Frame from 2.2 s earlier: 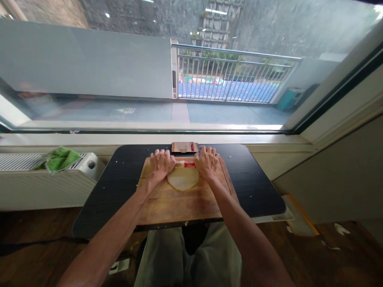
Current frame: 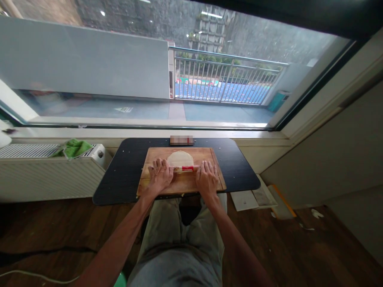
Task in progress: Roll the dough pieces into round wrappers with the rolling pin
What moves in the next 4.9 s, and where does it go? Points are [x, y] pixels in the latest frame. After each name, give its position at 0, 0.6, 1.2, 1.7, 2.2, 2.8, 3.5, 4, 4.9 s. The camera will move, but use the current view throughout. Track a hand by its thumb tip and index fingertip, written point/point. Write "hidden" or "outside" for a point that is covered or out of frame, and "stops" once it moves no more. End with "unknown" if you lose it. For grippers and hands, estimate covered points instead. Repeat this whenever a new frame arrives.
wooden rolling pin with red and white label: [181, 169] [182, 175] [181, 168] [182, 163] [182, 163] [182, 166] [181, 161] stops
left hand: [169, 165]/[167, 166] [168, 171]/[165, 173] [169, 161]/[168, 157] [170, 152]/[170, 145] [171, 153]/[170, 146] [171, 160]/[170, 157] [170, 153]/[169, 150] [170, 153]/[169, 151] [173, 157]/[172, 155]
right hand: [200, 169]/[201, 160] [200, 173]/[198, 166] [198, 162]/[197, 153] [196, 150]/[196, 143] [197, 154]/[197, 145] [198, 160]/[199, 151] [193, 143]/[194, 138] [192, 143]/[192, 137] [195, 149]/[196, 141]

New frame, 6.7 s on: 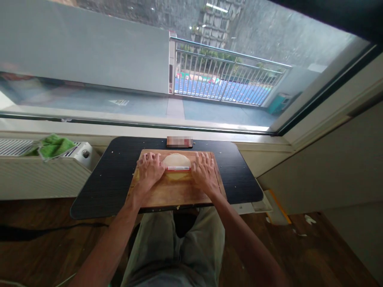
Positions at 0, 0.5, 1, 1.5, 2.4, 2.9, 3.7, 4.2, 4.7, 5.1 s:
left hand: [160, 162]/[159, 159] [161, 147]/[161, 142] [166, 141]/[166, 138] [158, 155]/[159, 149] [166, 146]/[168, 137] [164, 153]/[165, 146] [163, 152]/[164, 141] [166, 148]/[166, 139] [166, 154]/[165, 144] [166, 154]/[166, 145]
right hand: [194, 163]/[196, 153] [194, 156]/[196, 146] [193, 158]/[195, 148] [189, 166]/[192, 154] [192, 159]/[196, 150] [190, 166]/[194, 155] [189, 156]/[193, 149] [189, 150]/[192, 144] [192, 162]/[194, 151] [190, 166]/[194, 154]

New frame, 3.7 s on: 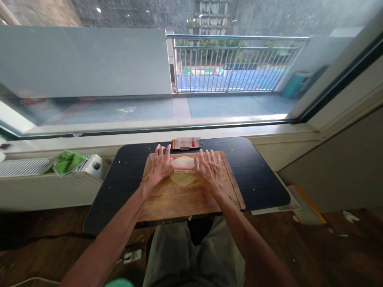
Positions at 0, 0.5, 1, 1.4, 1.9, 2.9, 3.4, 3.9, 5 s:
wooden rolling pin with red and white label: [184, 170] [185, 166] [185, 169] [185, 170] [186, 164] [187, 163] [187, 165] [187, 160] [188, 161]
left hand: [169, 157]/[169, 145] [172, 151]/[172, 141] [172, 158]/[171, 148] [172, 158]/[172, 149] [176, 147]/[176, 142] [177, 148]/[176, 146] [176, 155]/[175, 152] [178, 146]/[176, 146] [176, 155]/[175, 152]
right hand: [196, 158]/[201, 150] [196, 152]/[199, 144] [201, 164]/[202, 152] [199, 169]/[202, 156] [200, 153]/[203, 142] [201, 153]/[203, 145] [200, 158]/[202, 149] [197, 146]/[201, 142] [200, 155]/[203, 146]

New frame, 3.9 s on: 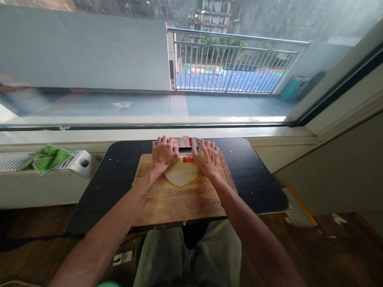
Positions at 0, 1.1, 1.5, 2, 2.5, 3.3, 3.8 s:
wooden rolling pin with red and white label: [184, 159] [185, 161] [185, 162] [184, 154] [184, 154] [184, 170] [184, 171]
left hand: [175, 145]/[173, 144] [173, 154]/[171, 151] [172, 154]/[171, 151] [174, 142]/[169, 135] [174, 143]/[170, 138] [173, 166]/[172, 165] [172, 166]/[172, 162]
right hand: [195, 145]/[200, 142] [198, 155]/[201, 146] [197, 155]/[200, 147] [195, 140]/[198, 136] [195, 141]/[199, 137] [190, 166]/[199, 155] [199, 165]/[200, 159]

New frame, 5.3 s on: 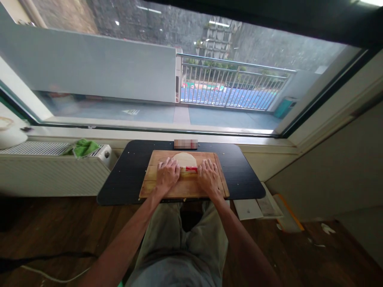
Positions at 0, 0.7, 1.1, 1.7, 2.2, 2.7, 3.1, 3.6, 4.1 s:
left hand: [178, 164]/[179, 162] [180, 157]/[179, 154] [180, 151]/[178, 146] [180, 160]/[179, 157] [181, 166]/[178, 159] [180, 156]/[178, 152] [180, 155]/[178, 152] [185, 166]/[180, 159] [191, 174]/[183, 161]
right hand: [200, 166]/[202, 158] [199, 158]/[201, 153] [197, 150]/[201, 145] [201, 162]/[204, 150] [199, 162]/[202, 153] [197, 154]/[197, 144] [195, 151]/[195, 142] [197, 154]/[195, 144] [190, 150]/[189, 141]

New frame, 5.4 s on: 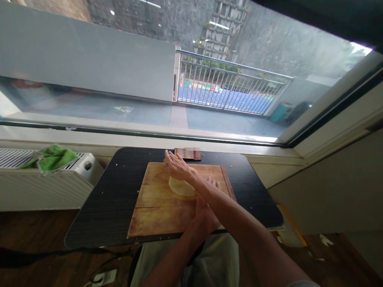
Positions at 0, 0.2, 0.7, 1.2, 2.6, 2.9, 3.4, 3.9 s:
wooden rolling pin with red and white label: [189, 181] [189, 182] [190, 182] [190, 183] [183, 177] [184, 175] [184, 179] [183, 182]
left hand: [221, 205]/[219, 183] [218, 204]/[220, 183] [228, 198]/[226, 180] [226, 189]/[229, 172] [167, 164]/[165, 154] [168, 162]/[166, 149] [170, 176]/[166, 165] [175, 187]/[166, 178]
right hand: [165, 163]/[164, 151] [162, 166]/[161, 153] [152, 176]/[150, 164] [150, 193]/[167, 186] [201, 163]/[199, 155] [199, 159]/[197, 152] [198, 170]/[197, 156] [194, 164]/[193, 152]

